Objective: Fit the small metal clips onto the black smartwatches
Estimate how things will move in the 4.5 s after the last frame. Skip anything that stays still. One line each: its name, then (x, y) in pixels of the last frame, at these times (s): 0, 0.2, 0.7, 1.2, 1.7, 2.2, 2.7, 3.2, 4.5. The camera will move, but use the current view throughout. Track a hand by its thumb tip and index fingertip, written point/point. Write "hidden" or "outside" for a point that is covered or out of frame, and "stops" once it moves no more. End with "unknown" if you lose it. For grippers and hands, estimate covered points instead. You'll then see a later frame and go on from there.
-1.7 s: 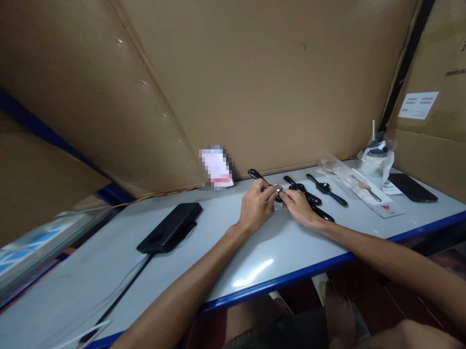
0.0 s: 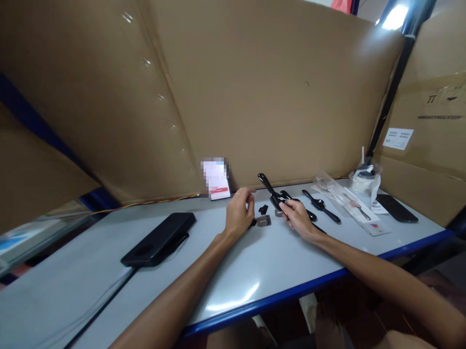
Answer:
black watch-shaped body: (277, 200) (293, 187) (346, 206) (340, 209) (331, 206) stops
small gray metal plate: (264, 221) (264, 221) (264, 221) (264, 221) (264, 221) (264, 221) (264, 221) (266, 220) (259, 199)
left hand: (251, 196)/(256, 194) (244, 195)/(250, 192) (237, 194)/(242, 190) (235, 196)/(239, 191) (236, 197)/(241, 193) (243, 204)/(248, 202) (246, 209)/(252, 205) (264, 225)/(263, 218) (259, 199)/(252, 199)
right hand: (277, 202)/(284, 212) (292, 187)/(297, 198) (350, 217)/(352, 210) (349, 214)/(347, 208) (338, 211)/(340, 206) (312, 230)/(317, 226) (316, 228)/(315, 223) (310, 230)/(315, 229) unknown

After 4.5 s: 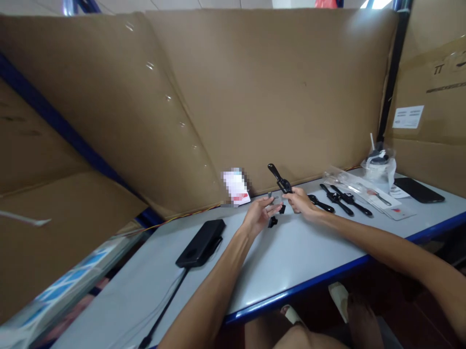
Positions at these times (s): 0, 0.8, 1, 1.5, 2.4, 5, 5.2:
left hand: (277, 198)/(270, 199) (277, 205)/(277, 202) (276, 204)/(275, 201) (280, 198)/(274, 203) (283, 198)/(280, 203) stops

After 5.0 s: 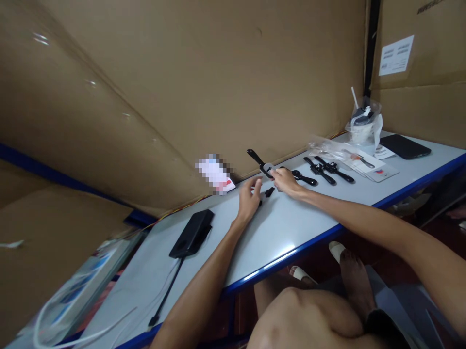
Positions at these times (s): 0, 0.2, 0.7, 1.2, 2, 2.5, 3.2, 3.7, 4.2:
black watch-shaped body: hidden (259, 177) (254, 182) (255, 183) (257, 186) (255, 184) (257, 183) (256, 184) (274, 159)
small gray metal plate: hidden (260, 175) hidden hidden hidden hidden hidden hidden (274, 158)
left hand: (262, 180)/(265, 181) (252, 172)/(259, 183) (257, 175)/(253, 188) (256, 176)/(253, 187) (256, 176)/(251, 188) (256, 175)/(251, 187) (255, 175)/(250, 187) (254, 175)/(251, 188) (254, 192)/(256, 193)

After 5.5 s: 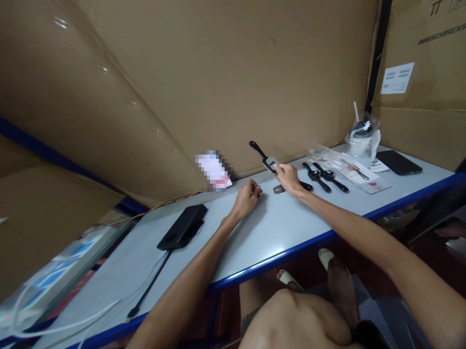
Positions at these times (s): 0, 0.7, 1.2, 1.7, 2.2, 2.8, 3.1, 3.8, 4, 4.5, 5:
black watch-shaped body: (271, 164) (270, 168) (271, 167) (269, 170) (261, 179) (258, 184) stops
small gray metal plate: (271, 163) (270, 167) (271, 166) (269, 169) (263, 176) hidden hidden hidden hidden hidden hidden
small black clip: (259, 191) (249, 190) (256, 185) (255, 183) (258, 180) (259, 184) stops
left hand: (262, 188)/(259, 190) (256, 184)/(249, 188) (256, 187)/(253, 183) (255, 182)/(251, 184) (256, 179)/(251, 182) (258, 177)/(252, 184) unknown
right hand: (275, 165)/(276, 177) (272, 168)/(274, 179) (274, 168)/(274, 179) (272, 171)/(273, 182) (265, 178)/(266, 189) (264, 183)/(262, 193) (262, 183)/(262, 195) (258, 182)/(263, 194) stops

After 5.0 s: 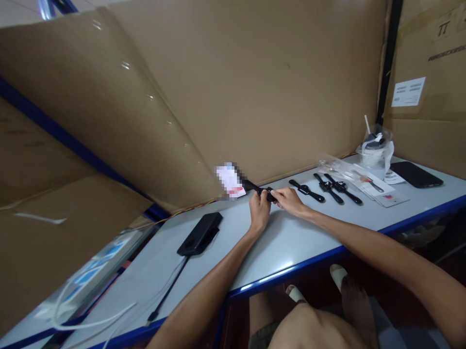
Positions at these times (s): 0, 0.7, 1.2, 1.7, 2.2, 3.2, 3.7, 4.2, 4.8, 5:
black watch-shaped body: (268, 194) (270, 191) (286, 175) (284, 179) (283, 181) stops
small black clip: (269, 194) (270, 190) (286, 174) (284, 178) (283, 180) stops
tiny silver screw: hidden hidden hidden hidden (261, 196) (264, 190) (266, 202) (276, 203) (281, 205) (281, 205)
right hand: (272, 191)/(275, 204) (275, 188)/(278, 201) (291, 173)/(291, 187) (289, 177)/(288, 190) stops

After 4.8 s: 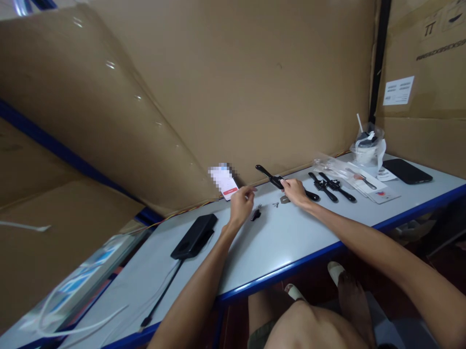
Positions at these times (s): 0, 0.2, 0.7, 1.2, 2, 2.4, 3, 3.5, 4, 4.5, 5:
black watch-shaped body: (277, 182) (277, 182) (277, 182) (278, 180) (276, 182) (276, 183) (271, 191) stops
small black clip: (277, 181) (278, 181) (277, 181) (278, 179) (277, 181) (276, 182) (272, 190) stops
tiny silver screw: (276, 205) (276, 205) (276, 205) (276, 205) (276, 204) (272, 199) (266, 191) hidden hidden hidden hidden
left hand: (252, 195)/(259, 192) (241, 195)/(247, 193) (258, 207)/(261, 207) (251, 193)/(254, 194) (274, 206)/(277, 205) (275, 205)/(277, 205) (268, 193)/(266, 190) (269, 195)/(267, 193) (270, 194)/(268, 197) (268, 194)/(267, 191) (268, 196)/(269, 197)
right hand: (283, 180)/(281, 193) (282, 180)/(281, 192) (283, 180)/(281, 191) (283, 179)/(281, 192) (282, 180)/(280, 192) (281, 181)/(279, 193) (274, 190)/(275, 197) stops

